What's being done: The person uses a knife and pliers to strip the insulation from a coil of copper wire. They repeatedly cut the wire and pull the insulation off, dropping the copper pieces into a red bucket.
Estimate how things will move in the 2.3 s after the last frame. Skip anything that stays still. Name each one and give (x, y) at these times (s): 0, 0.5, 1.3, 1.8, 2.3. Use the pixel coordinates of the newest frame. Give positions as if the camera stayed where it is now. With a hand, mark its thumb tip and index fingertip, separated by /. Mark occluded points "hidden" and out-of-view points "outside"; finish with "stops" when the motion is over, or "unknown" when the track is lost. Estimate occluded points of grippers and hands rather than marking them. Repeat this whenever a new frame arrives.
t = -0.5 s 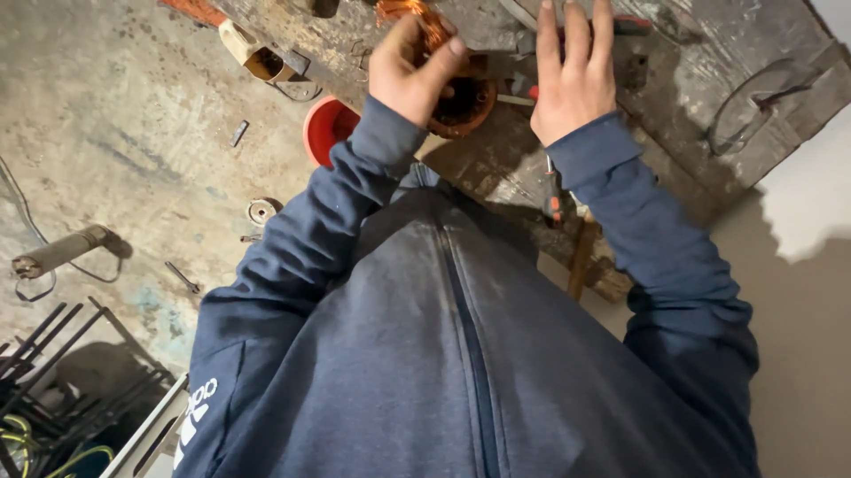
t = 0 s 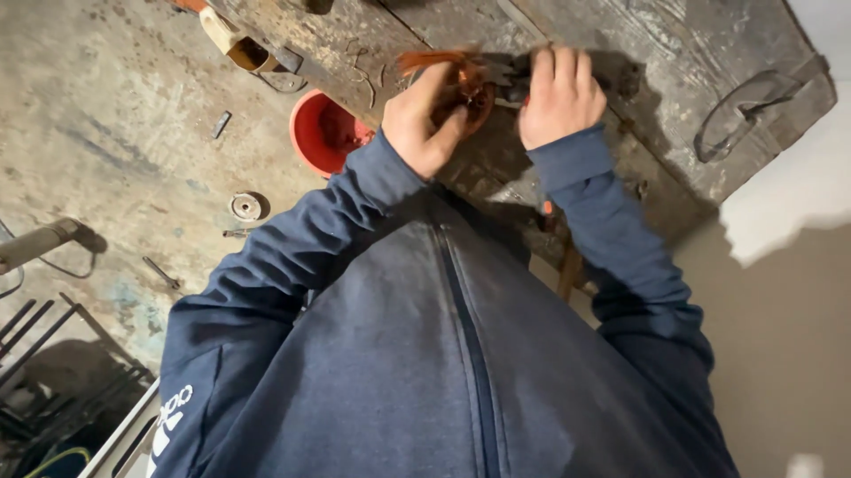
red-handled pliers: (519, 78) (531, 124) (494, 173) (489, 183) (463, 158)
copper wire bundle: (445, 66) (446, 51) (482, 87) (462, 101) (439, 126)
round stator with copper coil: (467, 102) (443, 139) (430, 155) (403, 164) (403, 164)
left hand: (458, 112)/(451, 59) (433, 116)/(447, 81) (428, 139)/(449, 109) (437, 125)/(446, 116) (446, 108)/(456, 108)
right hand: (544, 82)/(544, 49) (531, 140)/(525, 107) (513, 207)/(485, 197) (496, 211)/(473, 194) (476, 174)/(485, 122)

